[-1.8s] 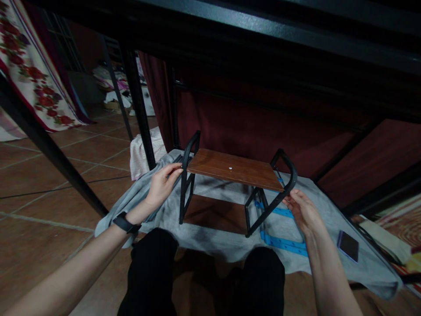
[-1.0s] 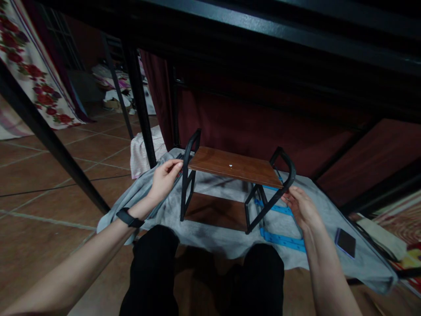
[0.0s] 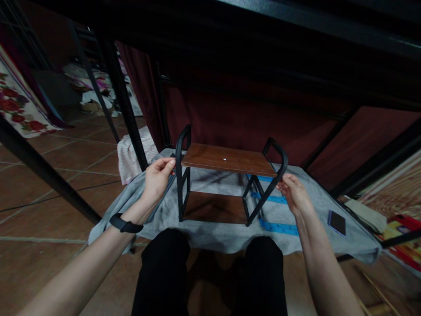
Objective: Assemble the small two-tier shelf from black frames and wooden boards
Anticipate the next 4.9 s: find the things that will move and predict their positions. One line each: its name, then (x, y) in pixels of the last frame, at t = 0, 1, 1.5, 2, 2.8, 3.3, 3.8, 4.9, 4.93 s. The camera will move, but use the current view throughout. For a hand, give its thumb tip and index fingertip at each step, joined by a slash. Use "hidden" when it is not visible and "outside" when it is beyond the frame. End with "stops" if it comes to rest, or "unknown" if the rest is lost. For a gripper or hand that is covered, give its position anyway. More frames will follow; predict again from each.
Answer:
right hand: (282, 175)/(282, 178) (284, 174)/(284, 176) (284, 175)/(282, 175) (284, 175)/(282, 176) (281, 174)/(279, 177) (280, 173)/(279, 176) (281, 172)/(280, 175) (285, 167)/(282, 172) (285, 166)/(281, 170)

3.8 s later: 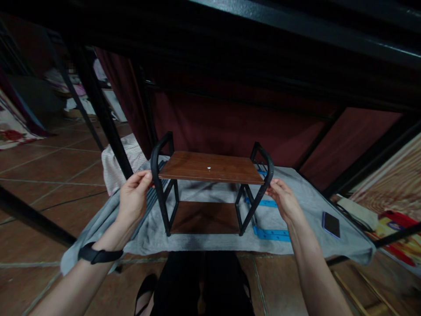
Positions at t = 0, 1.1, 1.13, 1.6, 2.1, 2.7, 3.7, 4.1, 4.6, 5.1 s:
left hand: (153, 176)/(152, 173) (153, 171)/(150, 170) (153, 170)/(150, 169) (172, 149)/(172, 152) stops
right hand: (270, 181)/(269, 184) (274, 175)/(271, 179) (274, 174)/(271, 178) (258, 158)/(257, 161) (256, 157)/(256, 163) stops

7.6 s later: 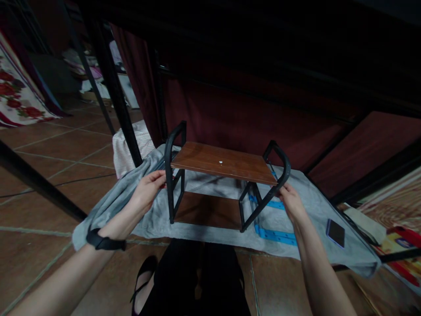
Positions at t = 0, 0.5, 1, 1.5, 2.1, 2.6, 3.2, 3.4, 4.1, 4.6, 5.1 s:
left hand: (172, 175)/(172, 174) (165, 173)/(165, 168) (166, 169)/(166, 165) (167, 162)/(165, 159) stops
right hand: (276, 183)/(274, 185) (278, 194)/(275, 195) (282, 191)/(277, 193) (287, 183)/(282, 186) (286, 180)/(282, 187) (282, 181)/(282, 188) (284, 180)/(283, 187) (283, 180)/(283, 186) (286, 180)/(284, 187) stops

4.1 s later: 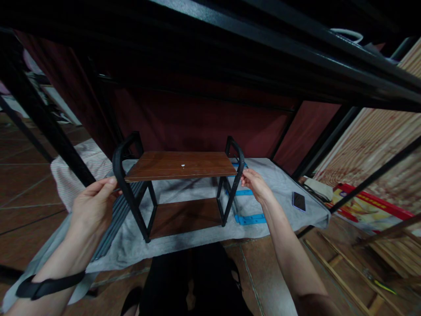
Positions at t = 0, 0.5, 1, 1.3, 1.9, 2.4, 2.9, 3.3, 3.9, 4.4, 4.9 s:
two-tier wooden shelf with black frames: (184, 184) (184, 184) (184, 184) (184, 185) (183, 186) (186, 186) (188, 184) (192, 185) (196, 183) stops
left hand: (120, 180)/(117, 178) (120, 180)/(117, 177) (119, 181)/(117, 178) (119, 182)/(119, 181) (119, 182)/(118, 180) (127, 203)/(130, 199) (138, 220)/(140, 218) (143, 237)/(144, 239) (143, 240)/(146, 243) stops
right hand: (241, 170)/(244, 176) (242, 171)/(244, 176) (242, 171)/(244, 176) (242, 173)/(244, 177) (241, 172)/(243, 176) (237, 189)/(238, 193) (228, 216)/(230, 219) (225, 220)/(227, 224) (226, 223)/(228, 227) stops

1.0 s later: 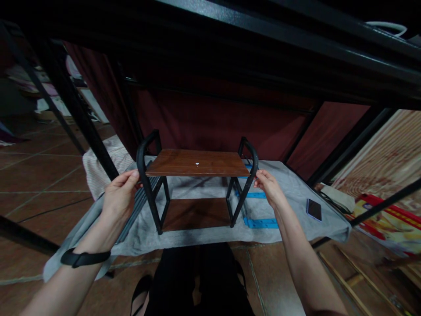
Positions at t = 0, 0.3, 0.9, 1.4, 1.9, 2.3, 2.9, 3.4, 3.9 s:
two-tier wooden shelf with black frames: (197, 182) (197, 182) (197, 183) (198, 184) (199, 182) (203, 183) (207, 182) stops
left hand: (141, 174)/(139, 172) (140, 175)/(140, 174) (140, 175)/(139, 174) (145, 195)/(148, 192) (153, 212)/(155, 210) (156, 228)/(157, 231) (156, 231)/(159, 234) stops
right hand: (255, 172)/(257, 177) (255, 174)/(257, 178) (255, 173)/(256, 177) (248, 190)/(249, 194) (237, 216)/(239, 220) (234, 221)/(236, 225) (235, 224)/(236, 228) stops

